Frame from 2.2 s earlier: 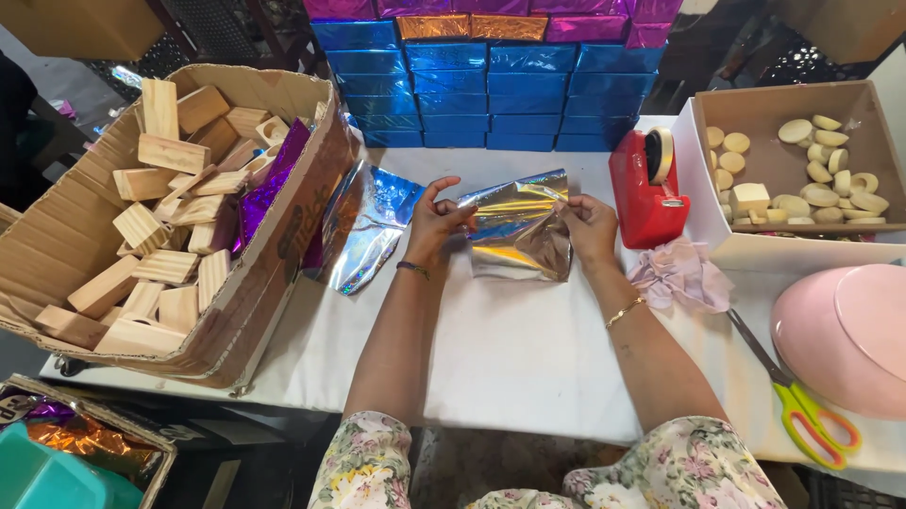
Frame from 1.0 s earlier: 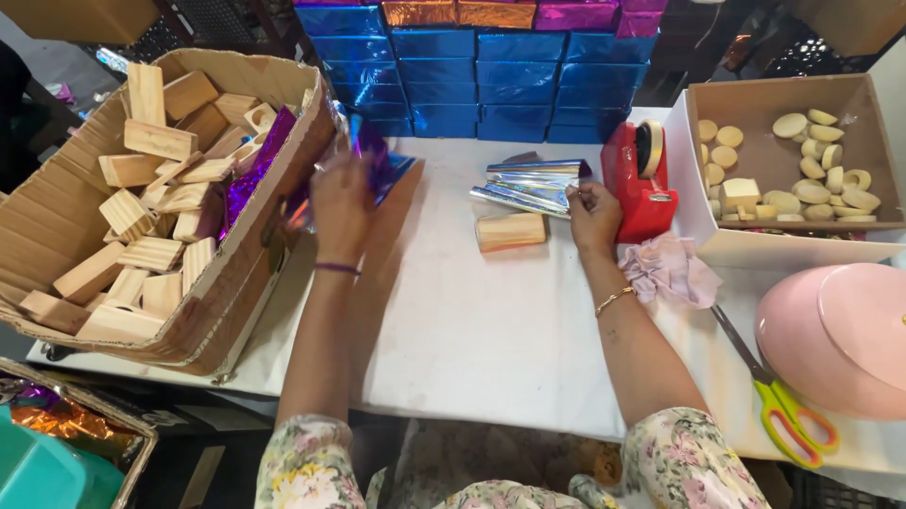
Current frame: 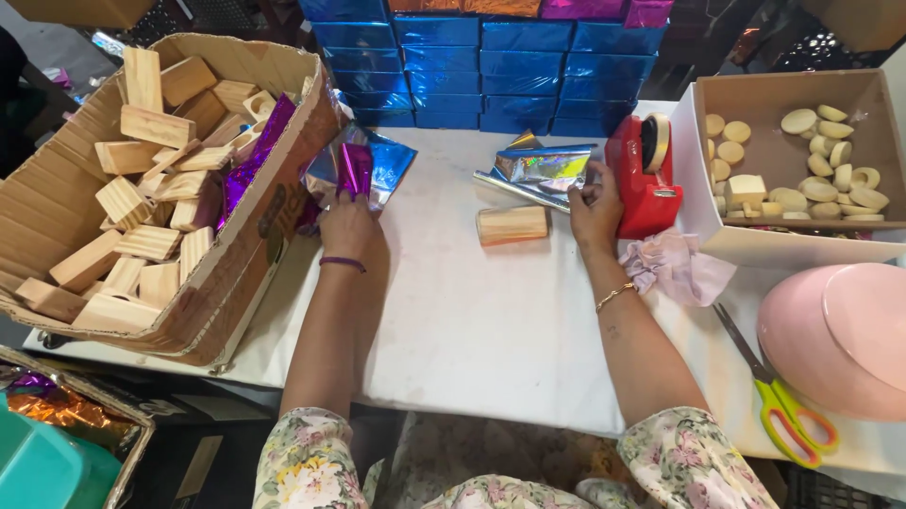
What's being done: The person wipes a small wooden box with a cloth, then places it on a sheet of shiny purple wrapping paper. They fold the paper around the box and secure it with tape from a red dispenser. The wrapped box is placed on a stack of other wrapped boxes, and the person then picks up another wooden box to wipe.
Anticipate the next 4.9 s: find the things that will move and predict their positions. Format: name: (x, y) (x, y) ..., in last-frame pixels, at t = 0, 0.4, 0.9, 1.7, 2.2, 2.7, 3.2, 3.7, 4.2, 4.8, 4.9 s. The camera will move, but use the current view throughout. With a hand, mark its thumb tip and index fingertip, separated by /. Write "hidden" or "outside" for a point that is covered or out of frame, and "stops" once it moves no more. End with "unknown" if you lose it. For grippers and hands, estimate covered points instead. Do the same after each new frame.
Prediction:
purple foil sheet with silver back: (538, 173) (542, 171) (534, 173) (537, 170) (537, 171) (540, 172) (537, 173) (534, 177) (533, 176) (481, 196) (470, 196)
curled bunch of purple foil sheets: (360, 168) (358, 175) (359, 181) (344, 191) (337, 192) (340, 193) (337, 196) (183, 127) (201, 169) (199, 186) (199, 186)
left hand: (373, 208)/(359, 203) (386, 222)/(366, 204) (371, 192)/(368, 190) (398, 197)/(371, 166) (386, 202)/(347, 172) (356, 211)/(338, 174) (342, 204)/(334, 183) (210, 116)/(194, 95) (199, 125)/(155, 123) (481, 207)/(432, 133) (455, 206)/(429, 150)
right hand: (570, 188)/(587, 164) (572, 187)/(586, 167) (568, 189)/(582, 167) (571, 186)/(584, 166) (571, 185)/(584, 165) (572, 187)/(588, 164) (571, 188)/(588, 165) (572, 191)/(587, 167) (573, 187)/(584, 171) (492, 246)/(472, 233) (485, 250)/(471, 222)

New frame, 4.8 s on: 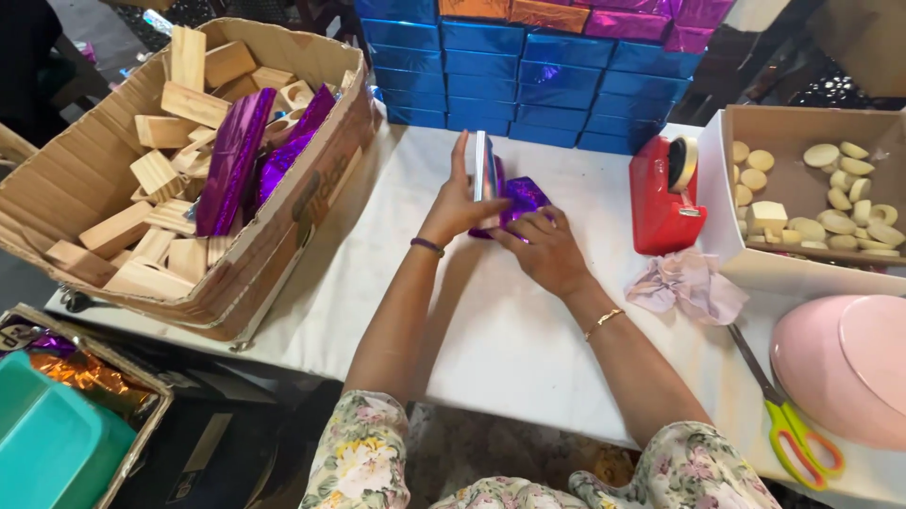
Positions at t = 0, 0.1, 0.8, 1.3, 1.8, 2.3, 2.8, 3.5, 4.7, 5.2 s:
wooden block: (535, 227) (536, 226) (538, 226) (562, 211) (565, 208) (568, 208) (569, 196) (529, 234) (534, 219) (533, 220)
purple foil sheet with silver back: (507, 195) (496, 194) (452, 187) (505, 173) (484, 181) (472, 196) (517, 204) (537, 207) stops
left hand: (506, 205)/(463, 131) (478, 203)/(460, 146) (465, 207)/(466, 198) (472, 184)/(478, 178) (471, 205)/(470, 165) (456, 199)/(419, 167) (543, 262)/(521, 211) (516, 273)/(501, 201) (511, 275)/(513, 240) (506, 268)/(510, 252)
right hand: (513, 244)/(496, 230) (507, 247)/(495, 219) (537, 239)/(547, 208) (555, 223)/(577, 203) (555, 227)/(580, 198) (564, 221)/(585, 201) (563, 216)/(583, 193) (532, 256)/(541, 223) (542, 237)/(550, 199) (543, 246)/(553, 207)

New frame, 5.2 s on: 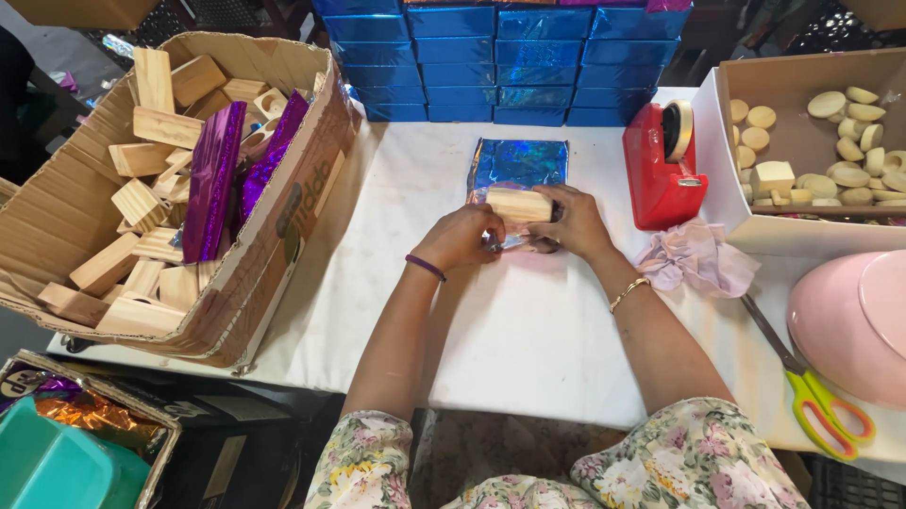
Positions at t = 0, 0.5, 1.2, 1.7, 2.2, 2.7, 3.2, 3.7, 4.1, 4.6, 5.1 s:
wooden block: (520, 205) (517, 206) (524, 195) (518, 199) (521, 199) (517, 205) (529, 211) stops
purple foil sheet with silver back: (520, 187) (517, 185) (516, 188) (513, 190) (521, 191) (517, 195) (531, 201) stops
left hand: (494, 258)/(497, 241) (492, 243)/(493, 234) (503, 204)/(499, 202) (500, 203)/(500, 190) (507, 205)/(504, 195) (517, 216)/(502, 210) (522, 221)/(506, 216) stops
right hand: (531, 231)/(537, 190) (536, 217)/(540, 181) (543, 210)/(545, 206) (540, 207)/(543, 196) (544, 206)/(543, 199) (544, 209)/(543, 204) (590, 188)/(593, 183) (703, 175)/(708, 182) (699, 171)/(708, 178) (706, 186)/(724, 165) (703, 199)/(725, 178)

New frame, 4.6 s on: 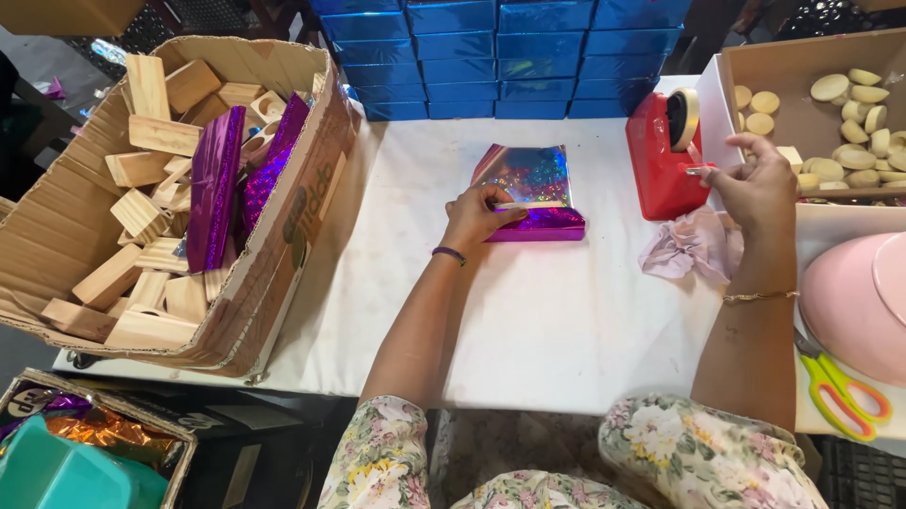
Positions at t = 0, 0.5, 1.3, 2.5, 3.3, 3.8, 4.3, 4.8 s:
purple foil sheet with silver back: (529, 195) (528, 196) (522, 194) (525, 195) (519, 191) (533, 195) (546, 214) (546, 216)
left hand: (525, 215)/(509, 211) (525, 215)/(509, 211) (525, 214)/(509, 212) (528, 213)/(511, 212) (488, 162)/(469, 151) (495, 182)/(493, 182) (518, 232)/(506, 209) (511, 229)/(518, 211)
right hand: (706, 168)/(723, 147) (703, 182)/(725, 160) (548, 187)/(548, 184) (552, 190)/(557, 185) (563, 189)/(569, 184) (568, 187)/(587, 131) (596, 217)/(585, 202) (569, 233)/(555, 197)

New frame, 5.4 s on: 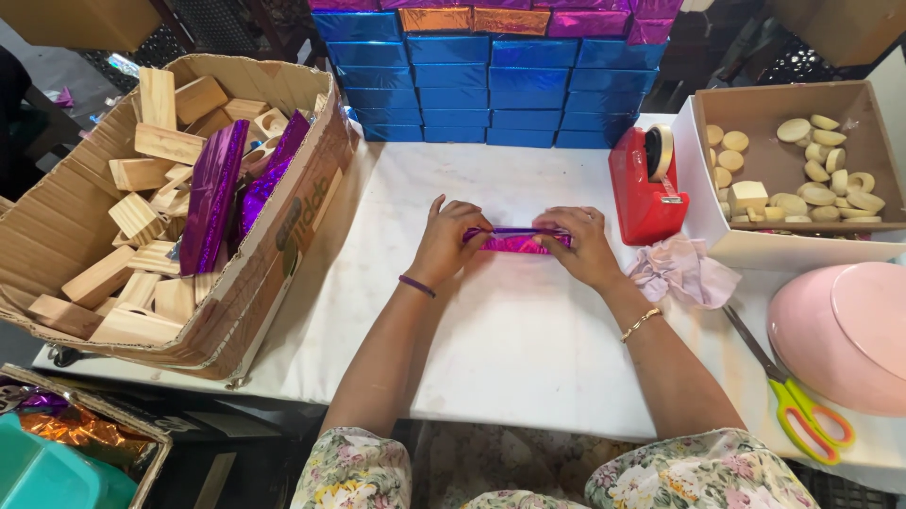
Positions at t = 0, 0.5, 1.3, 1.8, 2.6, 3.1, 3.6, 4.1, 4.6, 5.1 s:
left hand: (486, 238)/(486, 234) (457, 226)/(472, 216) (495, 242)/(504, 230) (493, 239)/(502, 232) (493, 237)/(499, 235) (482, 238)/(487, 235) (503, 199)/(499, 195) (504, 222)/(494, 218) (501, 240)/(503, 207) (504, 247)/(505, 225)
right hand: (536, 243)/(536, 220) (547, 232)/(544, 224) (546, 231)/(540, 222) (543, 239)/(550, 234) (551, 233)/(549, 229) (562, 232)/(557, 231) (558, 235)/(552, 233) (559, 236)/(551, 232) (558, 234)/(553, 233) (534, 236)/(545, 207)

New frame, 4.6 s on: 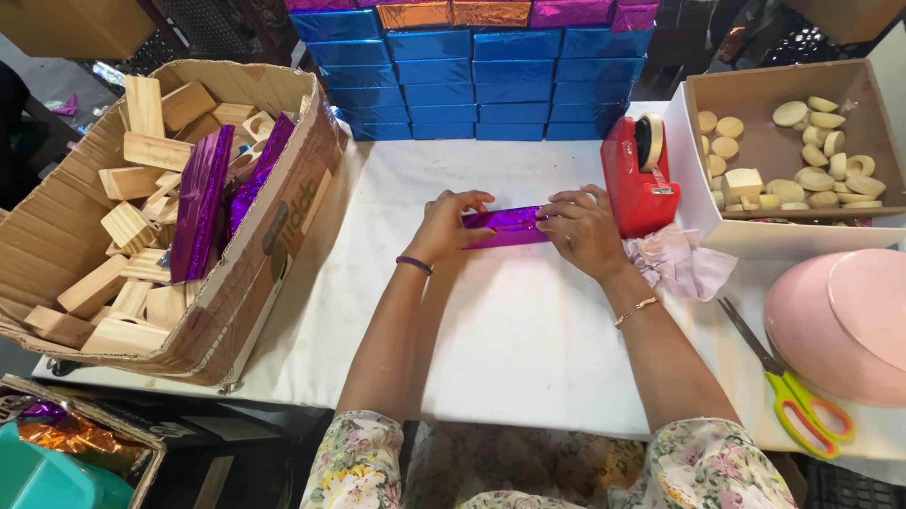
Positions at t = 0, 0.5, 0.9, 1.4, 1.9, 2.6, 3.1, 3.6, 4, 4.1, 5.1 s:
purple foil sheet with silver back: (507, 226) (515, 227) (515, 226) (517, 226) (516, 225) (511, 210) (528, 205) (534, 210) (529, 199) stops
left hand: (491, 235)/(491, 202) (494, 242)/(495, 220) (507, 245)/(499, 213) (503, 244)/(499, 221) (505, 244)/(500, 222) (503, 231)/(491, 210) (514, 230)/(517, 204) (520, 233)/(523, 208) (519, 223)/(509, 198) (519, 219)/(504, 197) (511, 208)/(505, 197)
right hand: (546, 228)/(541, 227) (522, 230)/(532, 201) (518, 237)/(525, 195) (517, 238)/(526, 195) (518, 237)/(526, 197) (645, 184)/(659, 181) (666, 182)/(670, 184) (668, 179)/(675, 182) (672, 193)/(683, 180) (673, 198)/(694, 167) (551, 214)/(552, 205)

